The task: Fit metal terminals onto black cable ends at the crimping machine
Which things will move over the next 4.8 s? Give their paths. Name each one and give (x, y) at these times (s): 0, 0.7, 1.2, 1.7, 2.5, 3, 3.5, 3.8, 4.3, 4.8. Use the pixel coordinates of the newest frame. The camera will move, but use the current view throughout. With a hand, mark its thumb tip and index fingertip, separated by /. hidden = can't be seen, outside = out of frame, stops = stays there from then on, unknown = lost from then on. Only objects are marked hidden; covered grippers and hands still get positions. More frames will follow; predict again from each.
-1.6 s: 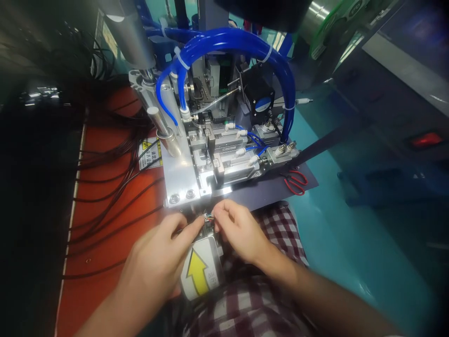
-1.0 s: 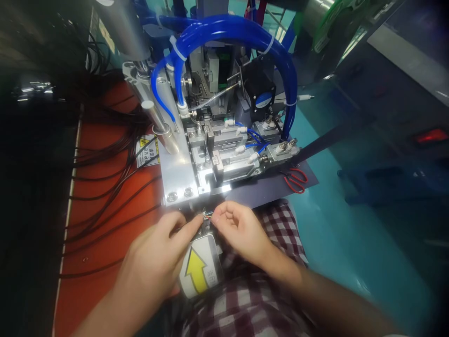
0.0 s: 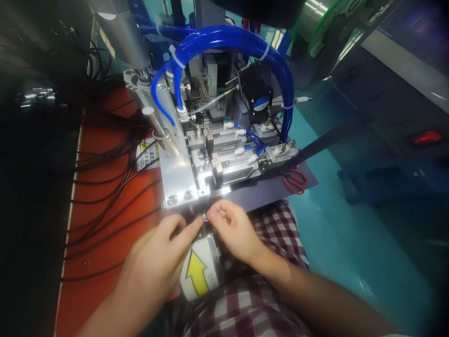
left hand: (178, 237)/(198, 220) (177, 236)/(193, 225) (180, 235)/(193, 225) (179, 236)/(192, 224) (182, 236)/(196, 223) (182, 237)/(196, 223) (177, 236)/(196, 222) (175, 238)/(197, 224) (168, 238)/(187, 225) (167, 237)/(187, 225)

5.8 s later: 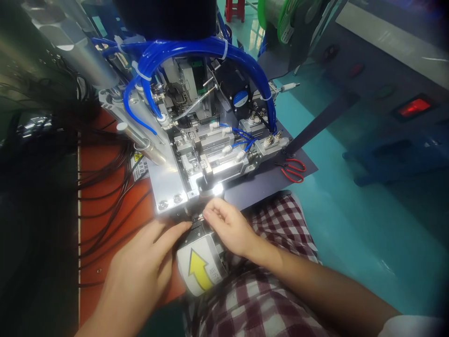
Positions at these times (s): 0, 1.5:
black cable with stripped end: (193, 221) (161, 240)
left hand: (166, 243)/(185, 228) (128, 269)/(150, 250)
right hand: (204, 211)/(210, 221) (234, 212)/(239, 224)

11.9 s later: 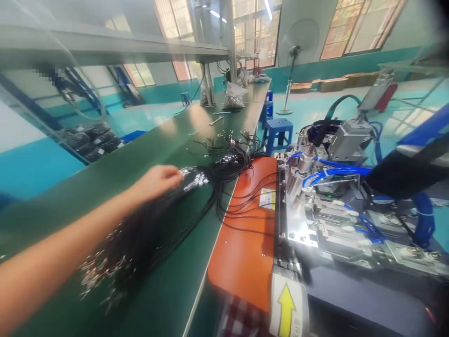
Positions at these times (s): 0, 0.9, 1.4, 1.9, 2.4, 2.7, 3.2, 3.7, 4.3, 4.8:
black cable with stripped end: hidden hidden (255, 253) (302, 270) (293, 273) (296, 275) (291, 275) (292, 276) (294, 278) (296, 276)
left hand: (189, 179)/(185, 183) (209, 245)/(209, 240) (244, 247)/(240, 246) (306, 278)/(300, 285) (294, 280)/(290, 281) (303, 282)/(297, 275) (298, 270)/(284, 272) (301, 277)/(287, 274) (302, 280)/(289, 279) (301, 276)/(289, 278)

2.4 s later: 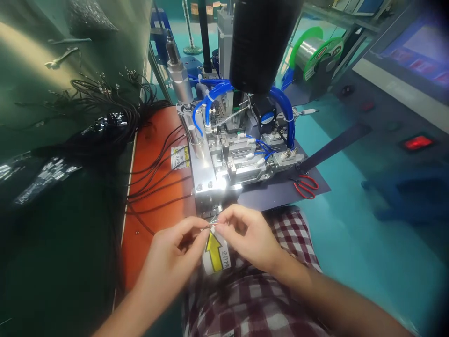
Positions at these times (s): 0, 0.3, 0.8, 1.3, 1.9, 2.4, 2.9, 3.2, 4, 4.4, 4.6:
left hand: (210, 234)/(211, 233) (213, 233)/(214, 225) (208, 225)/(201, 231) (211, 230)/(205, 231) (213, 232)/(207, 234) (211, 229)/(206, 234) (211, 220)/(204, 227) (210, 219)/(206, 225) (219, 224)/(211, 228) stops
right hand: (216, 227)/(217, 231) (215, 228)/(217, 232) (211, 233)/(214, 242) (213, 226)/(216, 230) (215, 226)/(218, 229) (206, 232)/(217, 234) (213, 220)/(218, 227) (212, 219)/(217, 222) (217, 219)/(218, 224) (221, 209)/(219, 216) (221, 216)/(216, 217)

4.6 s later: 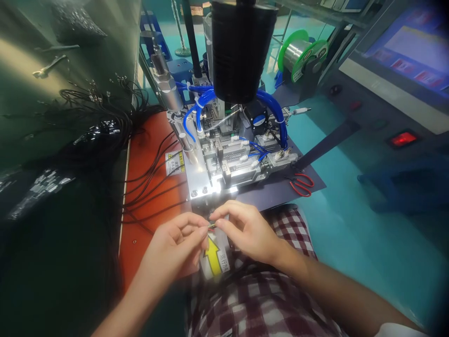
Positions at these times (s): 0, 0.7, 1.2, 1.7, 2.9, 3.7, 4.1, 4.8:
left hand: (214, 227)/(207, 232) (213, 219)/(205, 229) stops

